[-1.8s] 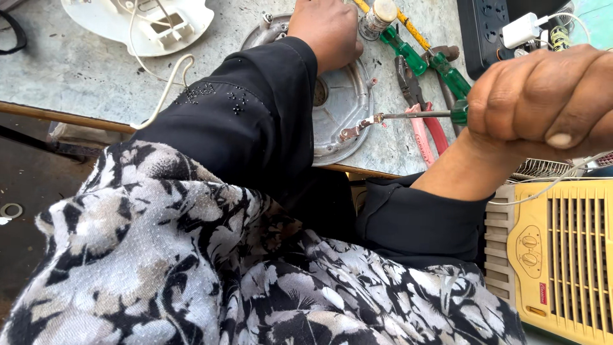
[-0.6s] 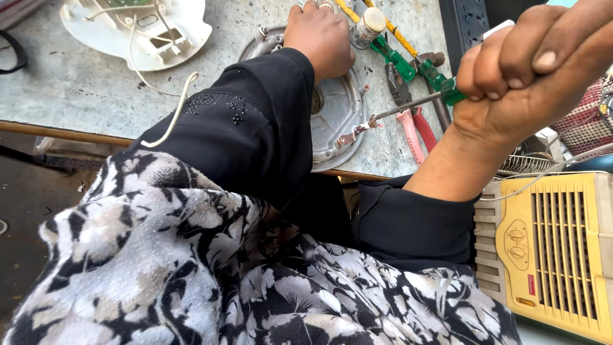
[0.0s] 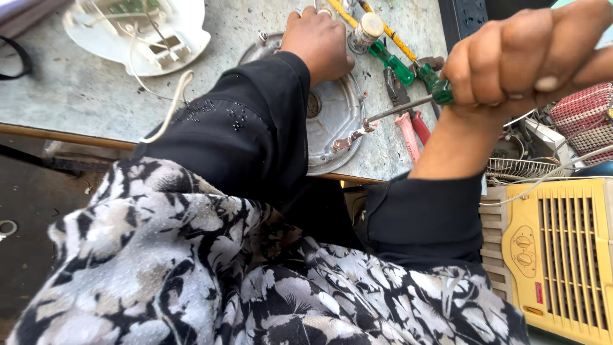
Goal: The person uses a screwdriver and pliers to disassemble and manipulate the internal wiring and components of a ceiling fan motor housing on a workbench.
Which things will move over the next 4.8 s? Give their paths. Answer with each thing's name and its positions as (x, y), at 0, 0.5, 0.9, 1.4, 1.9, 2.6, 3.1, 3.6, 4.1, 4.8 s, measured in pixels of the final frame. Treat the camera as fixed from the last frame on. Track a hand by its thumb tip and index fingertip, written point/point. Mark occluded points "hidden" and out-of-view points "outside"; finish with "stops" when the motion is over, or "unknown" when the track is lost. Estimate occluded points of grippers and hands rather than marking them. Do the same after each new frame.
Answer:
green-handled screwdriver with bare steel shaft: (434, 96) (424, 90) (393, 116) (435, 96) (457, 107) (441, 114) (441, 115) (437, 112) (436, 113) (441, 85)
left hand: (344, 59)/(330, 39) (340, 52)/(330, 35) (341, 54)/(333, 40) (384, 36)/(382, 9) unknown
right hand: outside/(548, 76) (564, 17)/(516, 42) (535, 146)/(466, 131) (545, 50)/(504, 81) (606, 71)/(528, 86) (548, 97)/(511, 111) (542, 105)/(495, 132) (536, 108)/(491, 132) (526, 106)/(493, 129) (558, 27)/(500, 58)

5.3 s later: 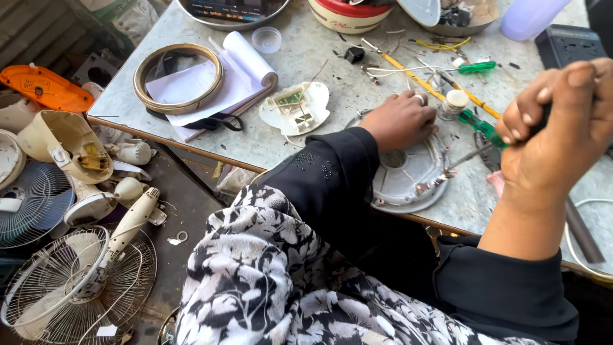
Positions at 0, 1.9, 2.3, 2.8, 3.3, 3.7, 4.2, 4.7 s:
green-handled screwdriver with bare steel shaft: (492, 142) hidden (541, 155) (518, 143) (492, 128) (493, 135) (486, 151) (497, 136)
left hand: (433, 130)/(425, 122) (437, 126)/(416, 111) (432, 125)/(410, 116) (430, 124)/(410, 112) (429, 125)/(408, 115) (427, 126)/(410, 111) (432, 129)/(413, 113) (435, 130)/(416, 115)

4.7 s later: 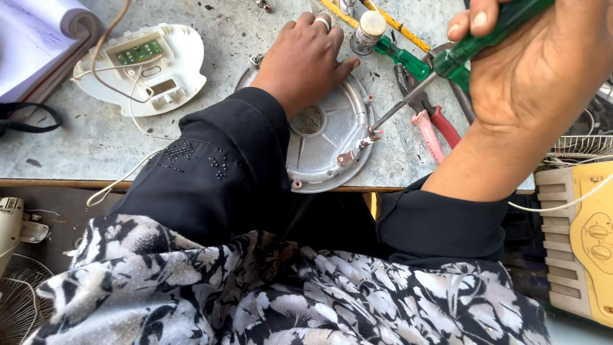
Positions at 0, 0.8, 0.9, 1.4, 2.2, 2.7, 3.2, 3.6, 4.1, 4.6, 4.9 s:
green-handled screwdriver with bare steel shaft: (436, 73) (451, 94) (447, 93) (442, 99) (419, 89) (436, 98) (434, 80) (415, 106) (423, 164) (458, 123) (406, 93)
left hand: (356, 63)/(329, 42) (356, 64)/(334, 42) (357, 64)/(334, 42) (357, 60)/(333, 42) (354, 56)/(332, 36) (357, 53)/(335, 38) (354, 54)/(331, 33) (353, 55)/(331, 40) (351, 50)/(328, 31) (348, 40)/(322, 28) (345, 34)/(320, 25)
right hand: (602, 23)/(550, 44) (611, 35)/(575, 60) (605, 39)/(569, 60) outside/(572, 66) outside/(501, 41) outside/(566, 62) outside/(530, 53) (610, 25)/(514, 72) outside/(543, 237) outside/(568, 147) (457, 127)/(449, 131)

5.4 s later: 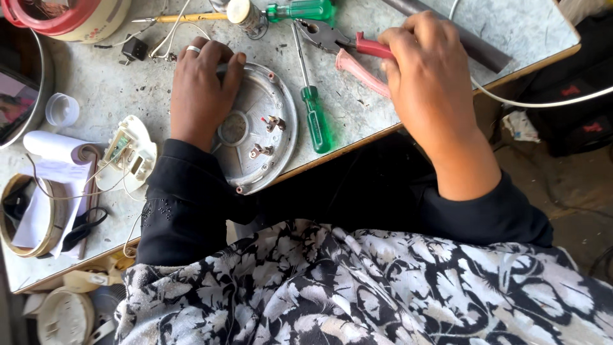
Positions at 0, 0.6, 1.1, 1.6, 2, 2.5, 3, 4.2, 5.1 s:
pliers with red and pink handles: (352, 50) (376, 46) (359, 183) (365, 166) (342, 152) (314, 160) (352, 139) (322, 170) (387, 175)
round ribbed metal plate: (235, 127) (235, 127) (235, 127) (235, 127) (235, 127) (235, 127) (235, 127) (244, 137) (271, 111)
left hand: (241, 56)/(228, 61) (241, 53)/(229, 57) (240, 59)/(225, 64) (250, 58)/(232, 59) (253, 56)/(233, 52) (252, 53)/(234, 51) (251, 54)/(233, 50) (258, 56)/(241, 50) (273, 28)/(264, 33)
right hand: (384, 67)/(385, 47) (405, 65)/(407, 43) (370, 216)/(352, 181) (363, 199)/(357, 173) (339, 169)/(338, 169) (323, 183)/(306, 178) (353, 180)/(343, 164) (351, 188)/(326, 194) (397, 217)/(370, 175)

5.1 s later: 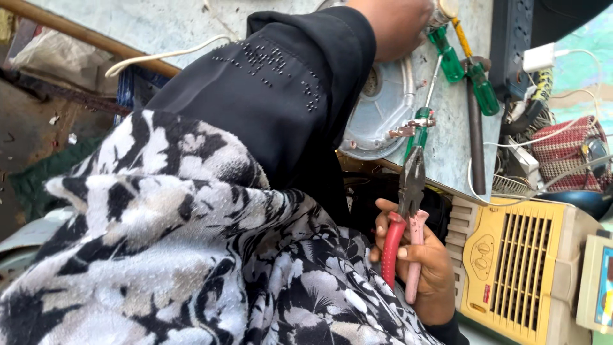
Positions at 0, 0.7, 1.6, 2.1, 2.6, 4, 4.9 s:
pliers with red and pink handles: (407, 218) (412, 214) (403, 191) (395, 186) (396, 189) (405, 180) (416, 190)
round ribbed metal plate: (369, 86) (368, 82) (374, 75) (364, 71) (361, 75) (349, 76) (379, 51)
left hand: (418, 34)/(406, 25) (417, 43)/(404, 20) (424, 38)/(418, 13) (418, 34)/(410, 6) (417, 34)/(407, 6) (405, 38)/(396, 16) (437, 19)/outside
right hand: (403, 253)/(380, 204) (407, 255)/(391, 195) (413, 236)/(392, 184) (400, 231)/(381, 181) (393, 224)/(369, 193) (424, 207)/(382, 199) (428, 238)/(387, 148)

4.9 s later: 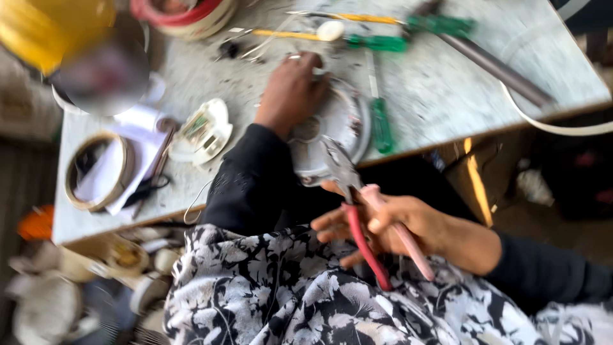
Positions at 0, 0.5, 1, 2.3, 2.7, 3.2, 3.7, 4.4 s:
pliers with red and pink handles: (358, 198) (450, 177) (381, 237) (373, 191) (371, 189) (365, 191) (372, 198) (377, 208)
round ribbed metal plate: (308, 127) (304, 124) (299, 117) (296, 143) (296, 143) (296, 143) (306, 149) (299, 145)
left hand: (329, 77)/(319, 71) (324, 76)/(318, 73) (318, 68)/(314, 68) (365, 232)/(360, 235) (372, 211)/(360, 228) (330, 183)/(309, 172) (297, 157)/(252, 131) (284, 167)/(254, 138)
right hand: (378, 231)/(327, 185) (446, 208)/(418, 165) (404, 267)/(374, 235) (408, 191)/(393, 189) (418, 187)/(360, 177) (397, 220)/(347, 215) (402, 241)/(357, 222) (405, 253)/(360, 230)

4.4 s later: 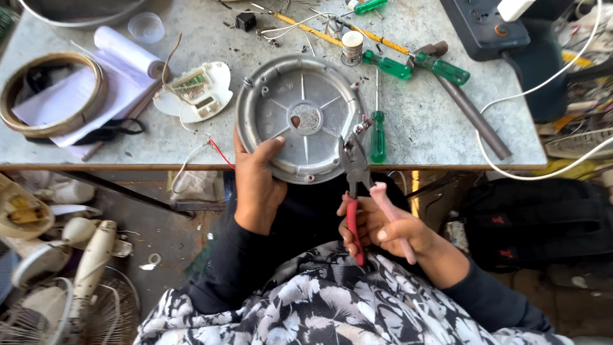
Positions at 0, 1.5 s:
pliers with red and pink handles: (364, 195) (324, 250)
round ribbed metal plate: (303, 118) (258, 220)
left hand: (281, 138)/(254, 104) (236, 226)/(249, 193)
right hand: (386, 238)/(342, 215) (338, 293)/(308, 248)

